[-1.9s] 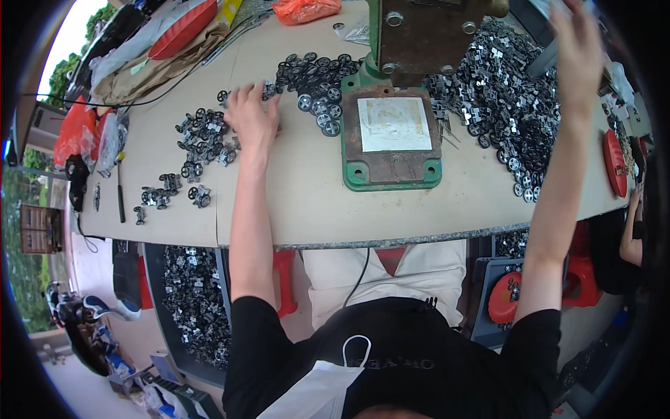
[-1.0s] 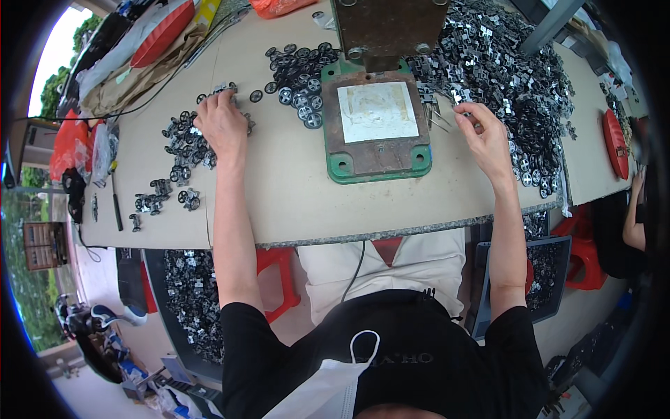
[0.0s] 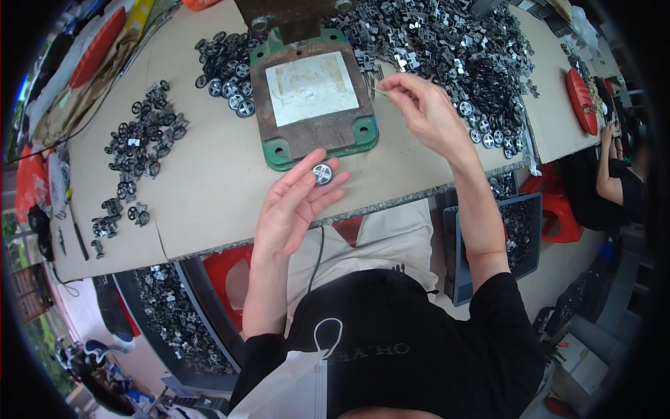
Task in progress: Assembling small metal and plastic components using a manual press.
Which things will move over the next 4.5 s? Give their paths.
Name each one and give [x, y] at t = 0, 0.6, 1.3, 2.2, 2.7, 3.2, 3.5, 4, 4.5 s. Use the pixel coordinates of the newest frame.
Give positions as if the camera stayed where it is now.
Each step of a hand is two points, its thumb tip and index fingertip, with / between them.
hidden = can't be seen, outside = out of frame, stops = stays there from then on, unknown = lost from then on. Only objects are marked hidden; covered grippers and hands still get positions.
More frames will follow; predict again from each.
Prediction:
black spoked toy wheel: [321, 174] [345, 176] [356, 176] [363, 172] [359, 173] [356, 175] [354, 176] [352, 173] [357, 171]
thin metal axle pin: [381, 92] [349, 169] [370, 168] [382, 160] [379, 163] [376, 166] stops
small grey toy gearbox: hidden hidden hidden [408, 141] [400, 149] [397, 152] [394, 154] [392, 145] [378, 156]
left hand: [309, 174]/[320, 149] [335, 179]/[345, 156] [345, 180]/[352, 156] [356, 175]/[358, 151] unknown
right hand: [395, 94]/[389, 89] [356, 170]/[354, 161] [385, 160]/[377, 142] [411, 125]/[400, 124] [399, 135]/[391, 134] [395, 140]/[388, 138] [393, 140]/[385, 136] [390, 164]/[380, 137] [374, 169]/[366, 146]

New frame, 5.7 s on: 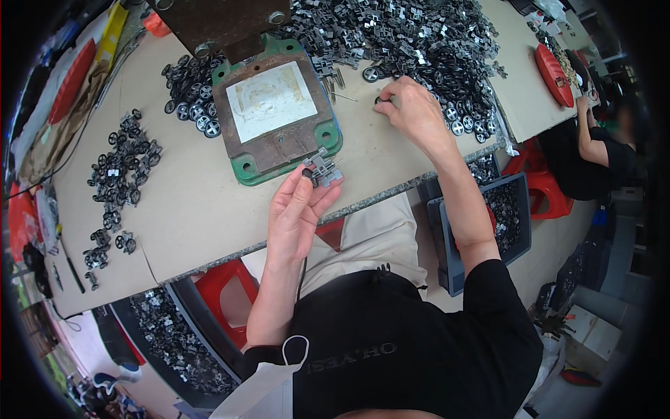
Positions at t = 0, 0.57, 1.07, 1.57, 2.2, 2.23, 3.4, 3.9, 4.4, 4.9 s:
black spoked toy wheel: [309, 175] [314, 177] [317, 178] [324, 181] [266, 99] [266, 96] [287, 86] [263, 99] hidden hidden
thin metal axle pin: [323, 171] [334, 168] [337, 168] [341, 166] hidden hidden hidden hidden hidden hidden
small grey toy gearbox: [323, 168] [330, 169] [329, 169] [331, 169] [254, 93] [254, 90] [273, 79] [249, 94] hidden hidden
black spoked toy wheel: [380, 102] [350, 151] [348, 159] [351, 156] [261, 80] [260, 77] [278, 68] [250, 84] hidden hidden
left hand: [301, 179]/[312, 161] [312, 183]/[317, 162] [318, 185]/[316, 162] [329, 191]/[321, 163] [263, 98]/[250, 91] [264, 96]/[251, 90] [282, 88]/[268, 81] [263, 95]/[250, 87] [173, 126]/[158, 112] [204, 141]/[194, 124]
right hand: [384, 105]/[388, 93] [360, 154]/[342, 140] [355, 161]/[340, 149] [342, 178]/[341, 164] [355, 145]/[350, 129] [358, 142]/[354, 127] unknown

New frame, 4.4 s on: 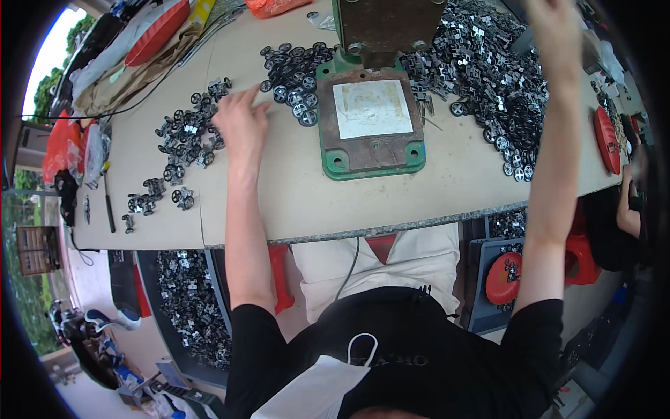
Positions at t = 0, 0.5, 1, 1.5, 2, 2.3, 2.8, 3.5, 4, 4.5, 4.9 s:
small grey toy gearbox: hidden hidden hidden hidden hidden hidden [440, 94] [437, 106] [443, 153] [434, 163] [429, 173]
black spoked toy wheel: [457, 108] [457, 108] [457, 108] [457, 108] [457, 108] [452, 108] [454, 132] stops
left hand: [261, 106]/[249, 90] [294, 128]/[287, 110] [378, 190]/[388, 167] stops

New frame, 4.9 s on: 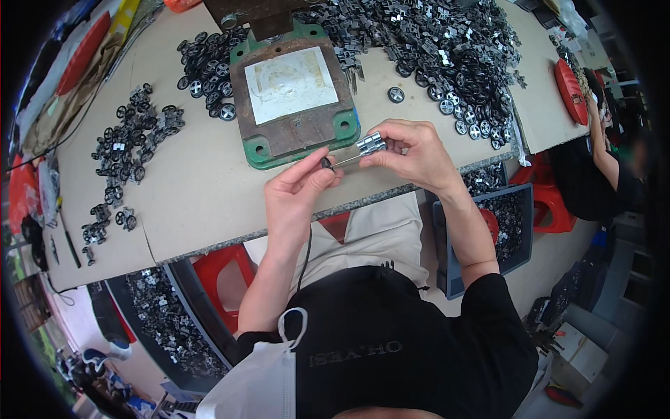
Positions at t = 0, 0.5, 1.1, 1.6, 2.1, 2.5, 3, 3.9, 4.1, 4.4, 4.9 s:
black spoked toy wheel: [327, 164] [331, 172] [331, 175] [333, 179] [331, 174] [339, 172] [326, 170] [330, 171] stops
thin metal axle pin: [348, 160] [348, 166] [348, 169] [352, 173] [348, 168] [359, 167] [344, 165] [352, 161] stops
small grey toy gearbox: [371, 145] [369, 150] [370, 152] [371, 159] [363, 152] [353, 163] [342, 164] stops
black spoked toy wheel: [396, 94] [396, 94] [396, 94] [396, 94] [396, 94] [396, 94] [395, 97] [365, 150] [366, 151] [369, 150] [364, 147]
right hand: [365, 161]/[367, 145] [362, 163]/[362, 151] [362, 168]/[366, 158] [362, 169]/[366, 158] [359, 170]/[354, 159] [354, 182]/[349, 163] [399, 107]/[390, 87] [372, 157]/[349, 141] [376, 157]/[351, 139] [376, 156]/[354, 137] [365, 153]/[352, 144]

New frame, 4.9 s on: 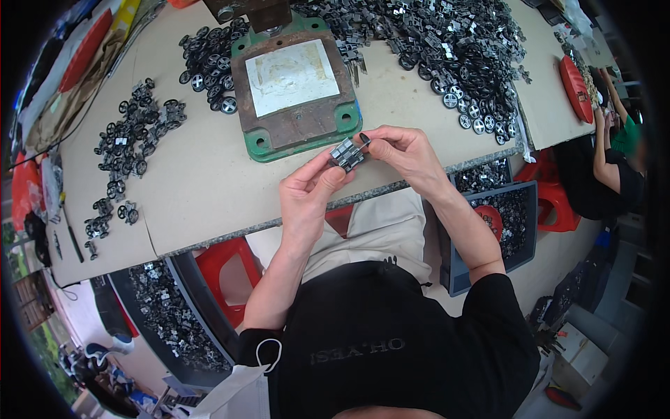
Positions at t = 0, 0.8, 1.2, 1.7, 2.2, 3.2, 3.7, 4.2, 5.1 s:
black spoked toy wheel: [334, 161] [283, 78] [290, 62] [293, 72] [292, 75] [278, 83] [237, 128] hidden hidden
small grey toy gearbox: [347, 155] [265, 74] [276, 56] [279, 68] [279, 70] [267, 67] [230, 116] hidden hidden
black spoked toy wheel: [365, 139] [275, 62] [283, 44] [289, 57] [287, 61] [244, 62] [211, 115] hidden hidden
left hand: [341, 169]/[337, 144] [283, 80]/[275, 70] [282, 64]/[272, 56] [283, 75]/[274, 68] [287, 72]/[276, 64] [265, 73]/[263, 63] [226, 121]/[220, 110] [200, 87]/[193, 69] [316, 163]/[324, 138]
right hand: [368, 146]/[355, 137] [367, 143]/[357, 104] [422, 76]/[415, 49] unknown

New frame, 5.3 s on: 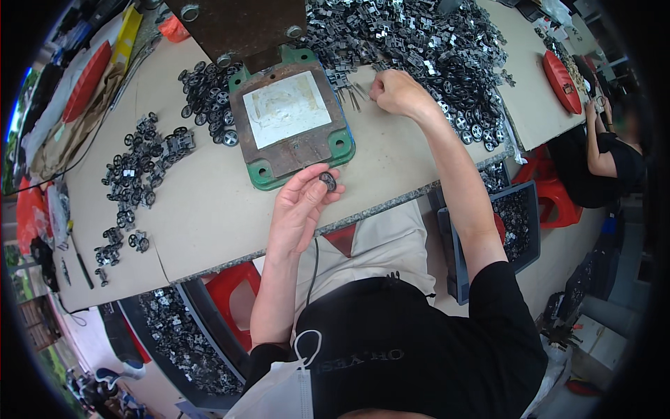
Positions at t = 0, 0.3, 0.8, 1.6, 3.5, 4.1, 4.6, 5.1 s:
black spoked toy wheel: [328, 182] [328, 181] [324, 178] [328, 179] [344, 187] [340, 185] [346, 183] [332, 183]
thin metal axle pin: hidden hidden [341, 150] [336, 174] [364, 176] [359, 173] [364, 176] [348, 175]
small grey toy gearbox: hidden hidden hidden hidden [387, 151] [378, 155] [359, 172] [347, 177]
left hand: [318, 184]/[324, 164] [319, 184]/[325, 164] [312, 180]/[320, 158] [322, 183]/[324, 161] [339, 190]/[341, 169] [340, 188]/[338, 169] [348, 193]/[339, 168] [324, 186]/[329, 166]
right hand: [373, 95]/[375, 92] [374, 88]/[370, 87] [345, 149]/[338, 135] [343, 175]/[341, 163] [393, 159]/[386, 139] [384, 161]/[376, 140] [368, 177]/[359, 164] [397, 137]/[392, 114]

